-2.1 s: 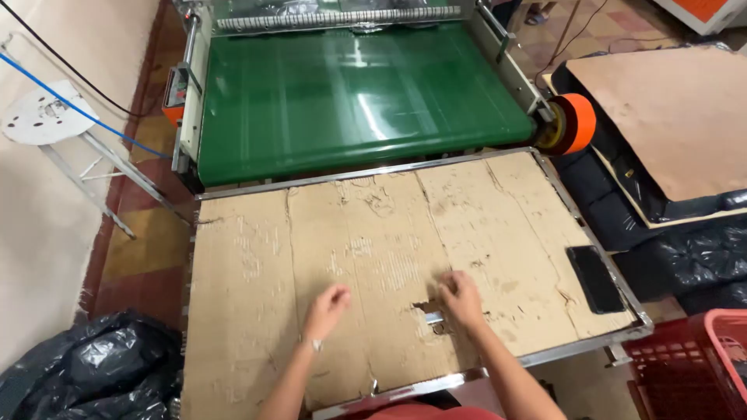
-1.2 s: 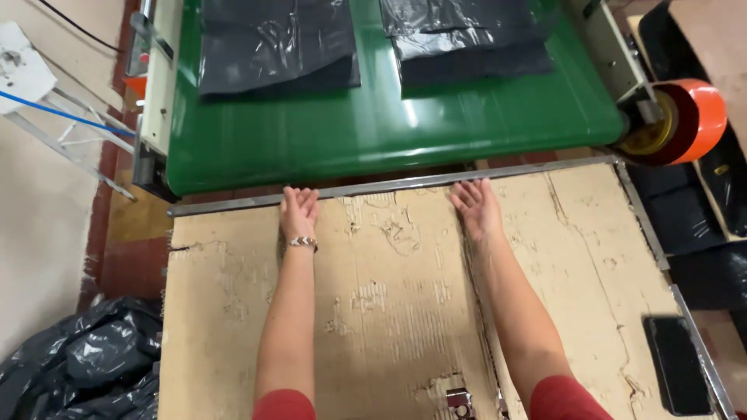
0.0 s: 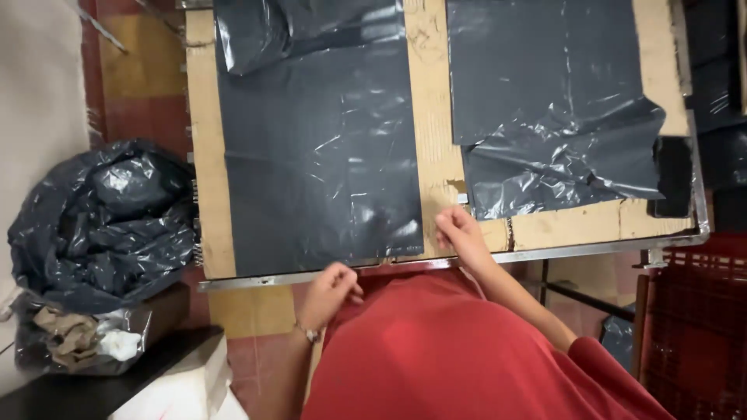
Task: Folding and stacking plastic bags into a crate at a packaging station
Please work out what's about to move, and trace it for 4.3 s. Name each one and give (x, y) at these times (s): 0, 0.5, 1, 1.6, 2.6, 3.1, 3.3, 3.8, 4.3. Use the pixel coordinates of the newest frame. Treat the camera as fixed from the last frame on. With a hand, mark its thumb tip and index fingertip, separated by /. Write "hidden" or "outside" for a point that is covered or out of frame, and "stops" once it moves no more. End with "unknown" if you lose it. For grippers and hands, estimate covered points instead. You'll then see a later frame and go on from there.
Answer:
black plastic bag: (317, 128) (321, 65) (322, 86) (314, 148) (307, 182) (284, 156) (320, 128) (331, 115) (326, 128)
left hand: (356, 274)/(357, 280) (347, 10)/outside (331, 144)/(331, 148) (325, 241)/(323, 247) (206, 365)/(228, 330) (46, 63)/(150, 69) (182, 81)/(191, 91) (254, 106)/(239, 110) (265, 89)/(298, 96)
right hand: (438, 216)/(440, 221) (407, 174)/(408, 166) (416, 127)/(407, 132) (397, 206)/(414, 186) (463, 296)/(439, 270) (457, 114)/(453, 105) (401, 43)/(409, 39) (376, 21)/outside (377, 52)/(384, 43)

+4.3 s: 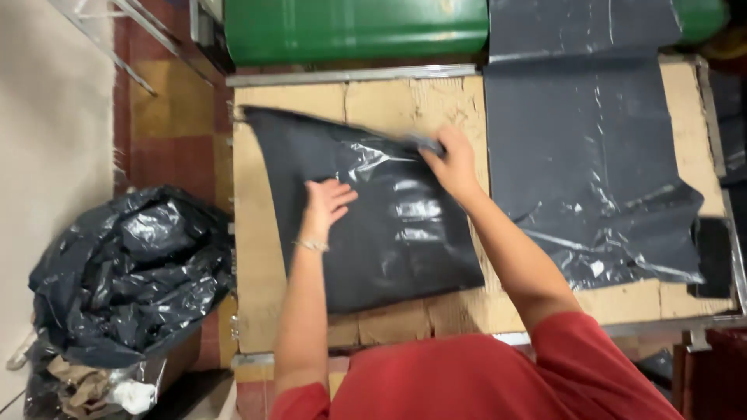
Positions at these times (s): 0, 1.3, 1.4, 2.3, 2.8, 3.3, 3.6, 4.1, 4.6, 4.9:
black plastic bag: (368, 216) (379, 276) (381, 268) (405, 268) (411, 261) (416, 261) (411, 275) (382, 266) stops
black plastic bag: (586, 134) (586, 134) (586, 134) (586, 134) (586, 134) (586, 134) (586, 134) (576, 155) (584, 163) (566, 159)
left hand: (311, 180)/(339, 181) (384, 253)/(370, 226) (386, 255)/(371, 224) (336, 257)/(346, 275) (369, 252)/(352, 250) (382, 259)/(375, 231) (367, 257)/(359, 236) (597, 260)/(641, 254) (601, 312)/(569, 298) (596, 233)/(601, 223)
right hand: (423, 151)/(431, 143) (373, 264)/(383, 217) (366, 258)/(376, 214) (423, 332)/(419, 336) (446, 302)/(453, 298) (381, 327)/(398, 282) (456, 368)/(464, 322) (697, 230)/(726, 209) (700, 240)/(690, 220) (676, 251)/(706, 224)

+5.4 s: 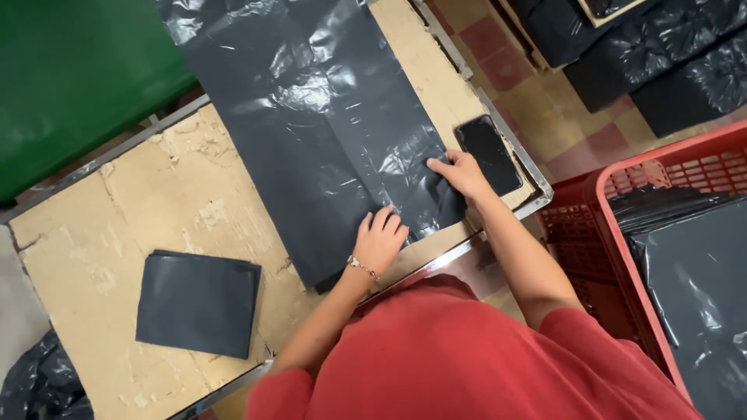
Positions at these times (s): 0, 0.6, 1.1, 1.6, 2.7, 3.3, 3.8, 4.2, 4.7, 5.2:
black plastic bag: (321, 123) (321, 125) (345, 224) (314, 132) (331, 175) (337, 184) (342, 181) (340, 173) (379, 176) (372, 166)
left hand: (404, 228)/(400, 231) (318, 273)/(317, 255) (279, 374)/(272, 389) (229, 176)/(237, 184) (219, 182)/(242, 175) (349, 194)/(332, 167) (326, 182)/(297, 156) (323, 254)/(320, 254) (319, 174)/(327, 183) (353, 183)/(327, 161)
right hand: (428, 159)/(434, 166) (434, 158)/(434, 129) (503, 227)/(510, 220) (340, 32)/(352, 33) (395, 144)/(398, 142) (323, 209)/(312, 176) (317, 166)/(313, 130) (350, 242)/(325, 206) (424, 200)/(421, 205) (389, 207)/(393, 190)

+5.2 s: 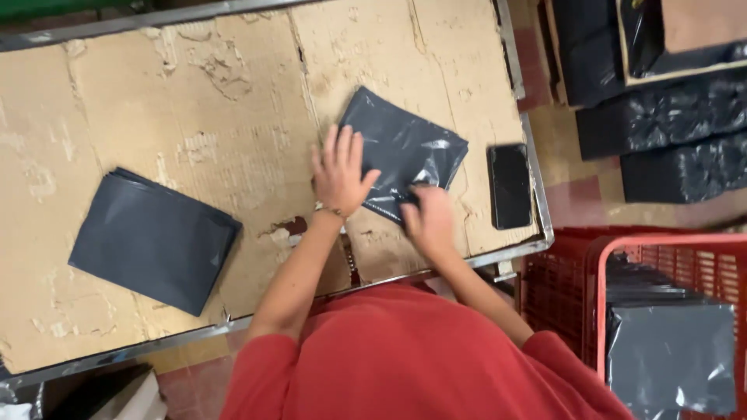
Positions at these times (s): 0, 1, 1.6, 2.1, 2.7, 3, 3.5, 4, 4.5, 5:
black plastic bag: (155, 240) (161, 251) (186, 240) (248, 339) (642, 365) (674, 402) hidden hidden hidden hidden
black plastic bag: (397, 155) (185, 214) (198, 229) (261, 290) (647, 364) (620, 370) stops
black plastic bag: hidden hidden hidden hidden outside outside outside outside outside (317, 133)
left hand: (374, 168)/(356, 136) (98, 222)/(67, 224) (158, 205)/(134, 193) (238, 366)/(164, 306) (554, 358)/(555, 359) (395, 311)/(398, 310) (231, 260)/(234, 253) (231, 73)/(198, 58) (220, 84)/(214, 81) (199, 265)/(201, 230)
right hand: (404, 207)/(414, 190) (232, 248)/(237, 242) (220, 252)/(240, 215) (306, 347)/(318, 303) (678, 395)/(676, 399) (670, 406)/outside (335, 166)/(347, 146) (421, 40)/(451, 22) (411, 52)/(419, 45) (480, 225)/(476, 195)

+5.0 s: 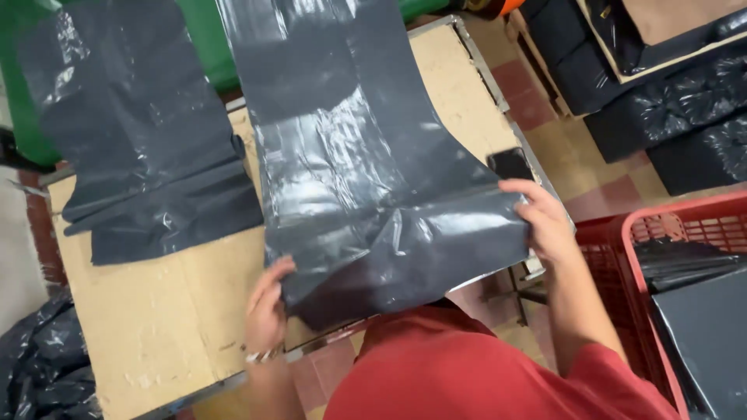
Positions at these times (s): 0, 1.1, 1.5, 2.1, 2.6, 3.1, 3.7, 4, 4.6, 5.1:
black plastic bag: (356, 169) (359, 149) (355, 153) (365, 182) (370, 187) (377, 193) (384, 188) (403, 225) (423, 197) (418, 191)
left hand: (280, 287)/(278, 258) (278, 148)/(261, 148) (382, 141)/(363, 114) (275, 148)/(284, 155) (345, 191)/(317, 167) (369, 193)/(350, 164) (353, 260)/(347, 257) (379, 224)/(377, 228) (382, 195)/(359, 190) (354, 210)/(334, 197)
right hand: (516, 208)/(505, 182) (409, 69)/(413, 57) (374, 40)/(393, 27) (442, 157)/(441, 155) (416, 213)/(420, 178) (374, 175)/(382, 142) (381, 261)/(368, 217) (431, 269)/(423, 262) (399, 236)/(403, 223) (359, 224)/(362, 193)

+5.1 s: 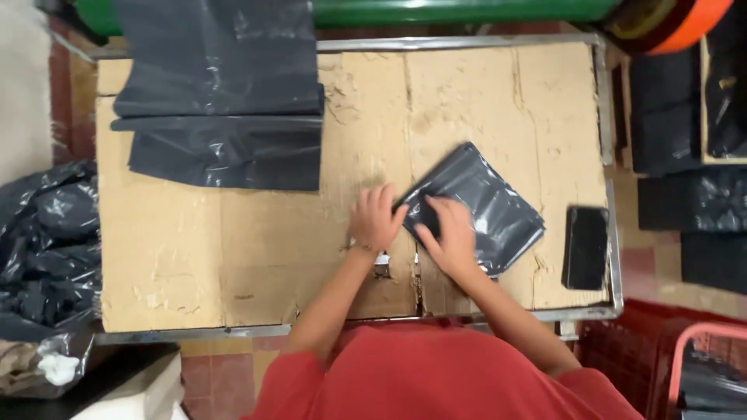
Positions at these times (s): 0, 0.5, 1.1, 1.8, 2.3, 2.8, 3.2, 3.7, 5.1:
black plastic bag: (219, 82) (216, 97) (226, 153) (68, 392) (261, 186) (255, 180) (249, 177) (253, 235) (255, 234)
left hand: (406, 208)/(391, 188) (288, 280)/(286, 274) (123, 258)/(166, 219) outside (171, 193)/(155, 184) (162, 199)/(150, 192) (216, 193)/(205, 179) (137, 206)/(162, 193) (216, 293)/(180, 256)
right hand: (412, 229)/(426, 199) (286, 137)/(294, 119) (334, 209)/(335, 207) outside/(314, 405) (324, 161)/(332, 142) (314, 113)/(326, 73) (303, 98)/(295, 60) (308, 250)/(308, 253) (291, 223)/(314, 187)

